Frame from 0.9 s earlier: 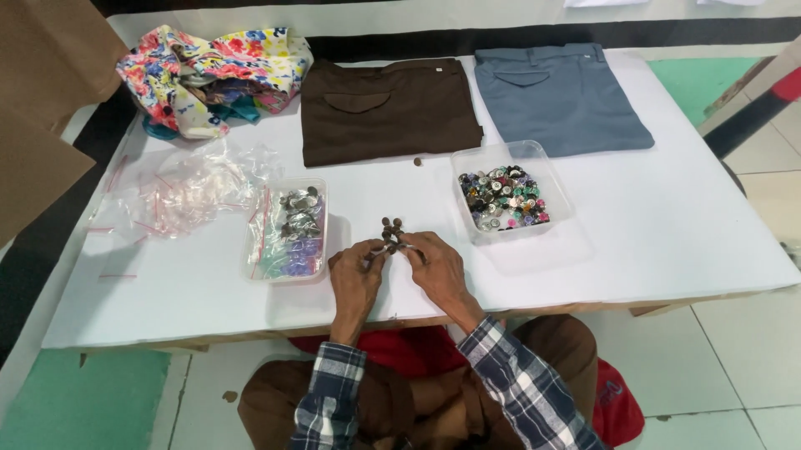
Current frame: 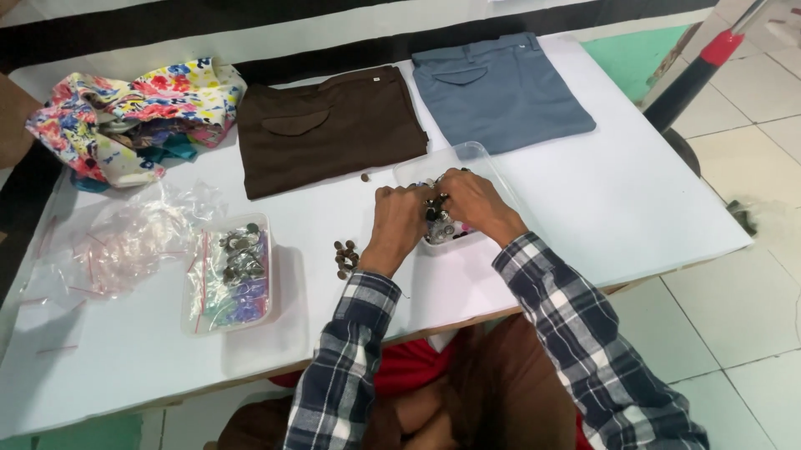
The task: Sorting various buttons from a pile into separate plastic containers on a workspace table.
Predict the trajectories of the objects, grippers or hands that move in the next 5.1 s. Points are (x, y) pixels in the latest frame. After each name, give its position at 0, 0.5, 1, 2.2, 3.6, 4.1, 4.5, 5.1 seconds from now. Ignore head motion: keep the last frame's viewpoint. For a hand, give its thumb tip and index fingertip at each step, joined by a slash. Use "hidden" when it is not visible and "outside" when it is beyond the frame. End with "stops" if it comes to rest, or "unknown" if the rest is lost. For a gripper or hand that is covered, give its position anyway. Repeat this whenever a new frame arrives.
left hand: (419, 210)/(434, 199) (425, 205)/(430, 195) (435, 198)/(441, 193) (431, 198)/(437, 190) (339, 288)/(334, 275) (420, 214)/(427, 208) (444, 188)/(441, 187) (435, 184)/(437, 182)
right hand: (446, 201)/(443, 198) (449, 200)/(445, 206) (455, 189)/(444, 189) (471, 182)/(466, 186) (357, 277)/(351, 267) (478, 194)/(471, 190) (469, 186)/(468, 184) (475, 181)/(467, 182)

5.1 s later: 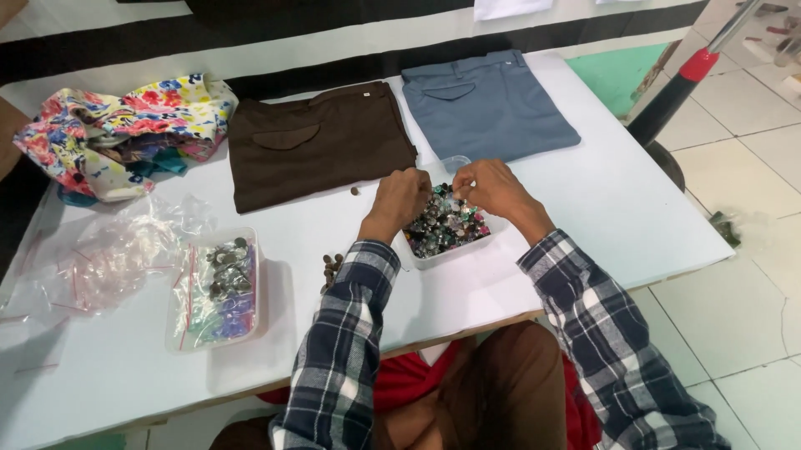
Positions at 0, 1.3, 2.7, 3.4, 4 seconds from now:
small brown button: hidden hidden (338, 243) (318, 293) (325, 301)
small brown button: hidden (436, 205) (336, 249) (342, 295) (342, 295)
left hand: (424, 195)/(426, 193) (422, 211)/(432, 205) (325, 259)/(324, 247) (323, 296)/(318, 284) (430, 242)/(435, 229)
right hand: (463, 191)/(455, 192) (446, 212)/(436, 209) (344, 248)/(334, 241) (354, 282)/(346, 273) (442, 216)/(436, 207)

